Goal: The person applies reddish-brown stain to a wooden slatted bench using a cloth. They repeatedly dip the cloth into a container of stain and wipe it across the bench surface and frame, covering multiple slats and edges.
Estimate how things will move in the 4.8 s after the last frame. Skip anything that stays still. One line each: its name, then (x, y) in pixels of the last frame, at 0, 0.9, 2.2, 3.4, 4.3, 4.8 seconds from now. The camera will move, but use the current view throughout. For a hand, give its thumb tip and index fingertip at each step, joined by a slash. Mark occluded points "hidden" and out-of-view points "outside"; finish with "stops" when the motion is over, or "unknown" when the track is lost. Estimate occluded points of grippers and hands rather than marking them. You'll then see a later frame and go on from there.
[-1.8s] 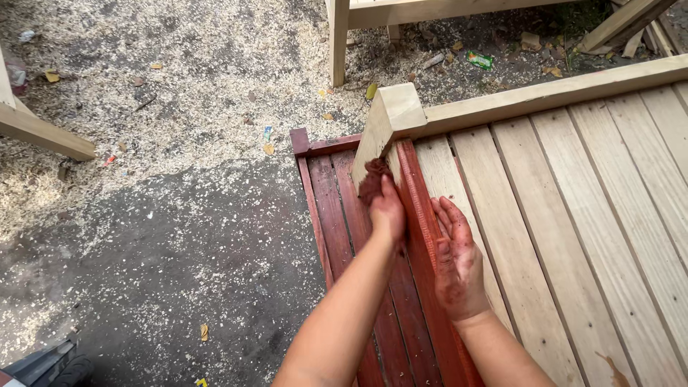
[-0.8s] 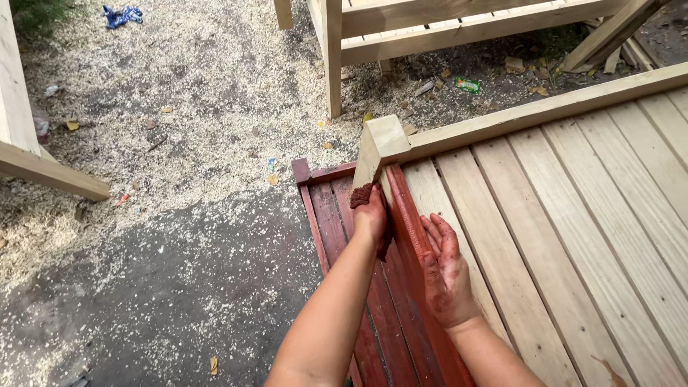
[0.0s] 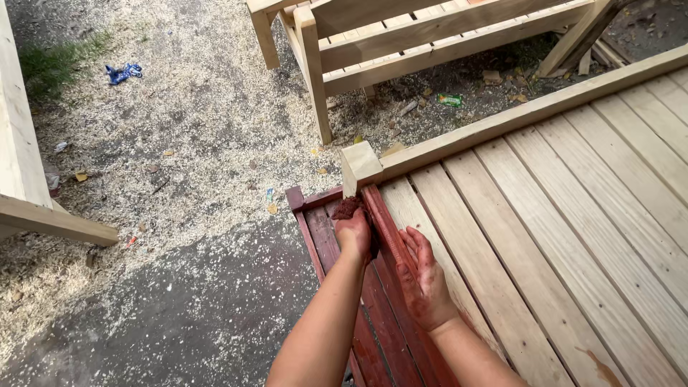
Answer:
stain-soaked dark red cloth: (348, 211) (338, 210) (373, 202) (412, 293) (534, 383) (495, 291)
left hand: (360, 209)/(360, 210) (353, 204)/(360, 210) (391, 224)/(371, 197) (464, 346)/(449, 322) outside (500, 326)/(506, 269)
right hand: (400, 261)/(410, 228) (390, 265)/(401, 232) (399, 264)/(413, 225) (535, 337)/(526, 304) outside outside

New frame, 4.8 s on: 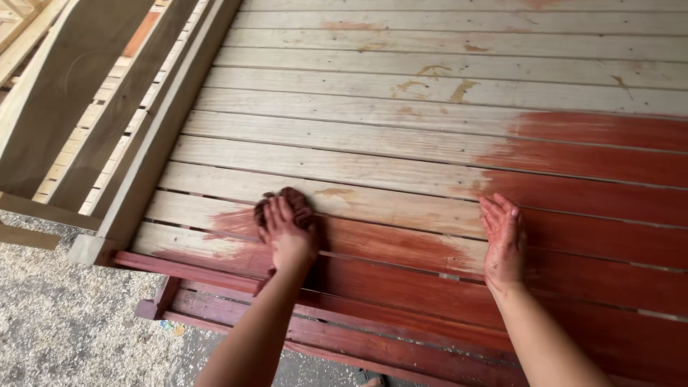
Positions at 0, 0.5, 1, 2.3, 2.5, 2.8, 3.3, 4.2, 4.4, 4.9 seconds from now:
stain-soaked dark red cloth: (288, 212) (526, 250) (291, 204) (290, 174) (328, 179) (487, 196) (415, 180) (496, 160) (389, 164) (440, 165)
left hand: (315, 224)/(277, 195) (564, 285)/(571, 245) (314, 193)/(294, 171) (308, 169)/(294, 152) (336, 182)/(324, 167) (499, 217)/(504, 188) (417, 191)/(421, 166) (505, 177)/(509, 157) (391, 156)/(390, 148) (447, 168)/(440, 157)
right hand: (517, 211)/(494, 195) (611, 220)/(580, 200) (606, 211)/(577, 194) (533, 188)/(549, 164) (527, 195)/(551, 170) (532, 198)/(554, 171) (529, 174)/(544, 152) (532, 175)/(548, 149) stops

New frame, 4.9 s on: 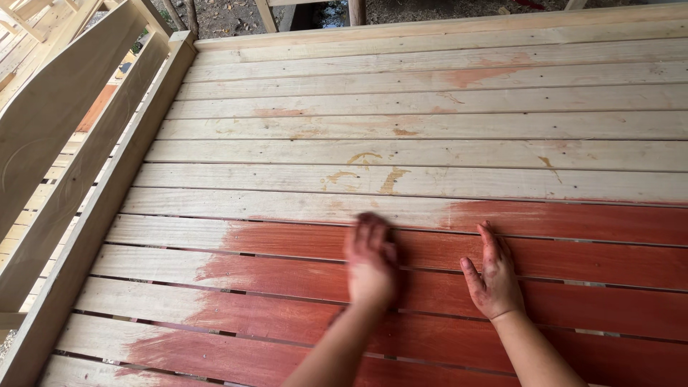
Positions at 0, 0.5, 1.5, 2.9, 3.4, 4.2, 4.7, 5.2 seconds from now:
stain-soaked dark red cloth: (378, 245) (326, 248) (329, 244) (236, 263) (408, 288) (413, 240) (553, 232) (249, 214)
left hand: (384, 249)/(378, 234) (329, 240)/(330, 225) (338, 252)/(334, 230) (241, 250)/(236, 239) (409, 302)/(415, 274) (437, 236)/(432, 219) (583, 240)/(585, 212) (263, 203)/(259, 195)
right hand: (463, 257)/(483, 224) (463, 256)/(482, 224) (473, 248)/(491, 221) (422, 259)/(430, 230) (452, 273)/(464, 246) (536, 270)/(540, 245) (626, 259)/(625, 238) (498, 231)/(510, 212)

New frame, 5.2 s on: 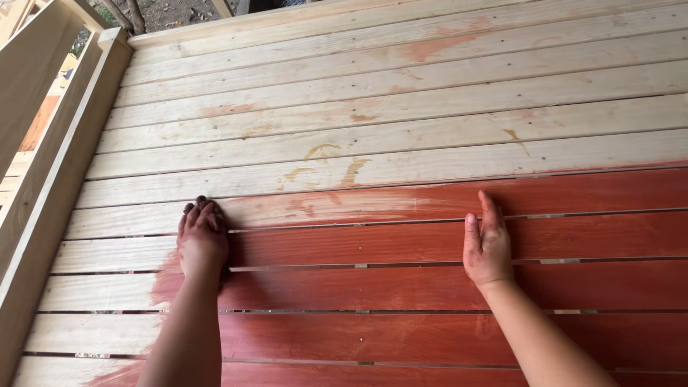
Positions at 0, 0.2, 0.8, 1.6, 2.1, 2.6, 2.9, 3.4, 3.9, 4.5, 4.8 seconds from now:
stain-soaked dark red cloth: (210, 224) (246, 221) (389, 209) (364, 202) (445, 199) (257, 217) (292, 211) (332, 204) (245, 212) (562, 188) (466, 193)
left hand: (222, 210)/(219, 202) (259, 215)/(256, 202) (405, 218)/(407, 191) (349, 173)/(319, 142) (475, 208)/(468, 177) (253, 204)/(248, 196) (315, 213)/(271, 192) (334, 210)/(333, 195) (253, 205)/(235, 198) (581, 208)/(580, 186) (470, 202)/(476, 182)
right hand: (468, 213)/(480, 191) (469, 214)/(482, 193) (467, 216)/(479, 192) (457, 217)/(474, 192) (474, 221)/(490, 191) (463, 218)/(486, 191) (461, 217)/(486, 189) (464, 216)/(489, 190) (462, 217)/(486, 189) (607, 219)/(598, 190) (610, 212)/(607, 191)

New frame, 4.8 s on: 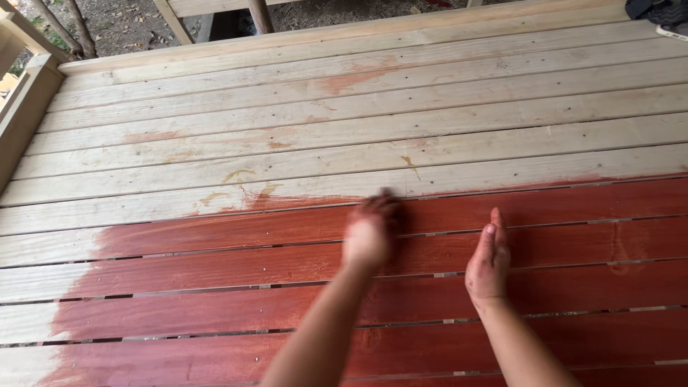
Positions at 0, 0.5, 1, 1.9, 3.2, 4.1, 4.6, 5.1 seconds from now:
stain-soaked dark red cloth: (383, 213) (253, 223) (532, 206) (195, 228) (433, 269) (177, 281) (14, 299) (131, 303)
left hand: (386, 221)/(392, 202) (265, 220)/(254, 212) (551, 216)/(548, 202) (194, 227)/(192, 210) (435, 294)/(443, 265) (179, 295)/(182, 269) (18, 289)/(20, 274) (85, 291)/(150, 266)
right hand: (491, 228)/(496, 209) (470, 237)/(474, 215) (584, 255)/(573, 226) (357, 243)/(360, 220) (446, 288)/(455, 259) (209, 275)/(221, 253) (143, 284)/(159, 259) (214, 276)/(230, 249)

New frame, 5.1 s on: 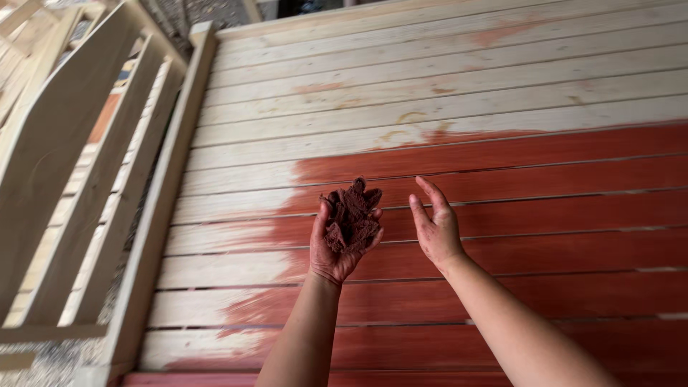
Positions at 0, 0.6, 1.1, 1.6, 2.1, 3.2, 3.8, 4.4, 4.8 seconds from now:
stain-soaked dark red cloth: (350, 217) (667, 215) outside outside outside outside outside (582, 231) hidden
stained plastic container: outside outside outside outside outside outside (653, 198) outside (684, 292)
left hand: (321, 203)/(358, 189) (676, 185)/(677, 180) outside outside outside outside outside (601, 262)/(586, 242) (563, 239)/(554, 206)
right hand: (412, 199)/(417, 179) outside outside outside outside outside outside outside outside

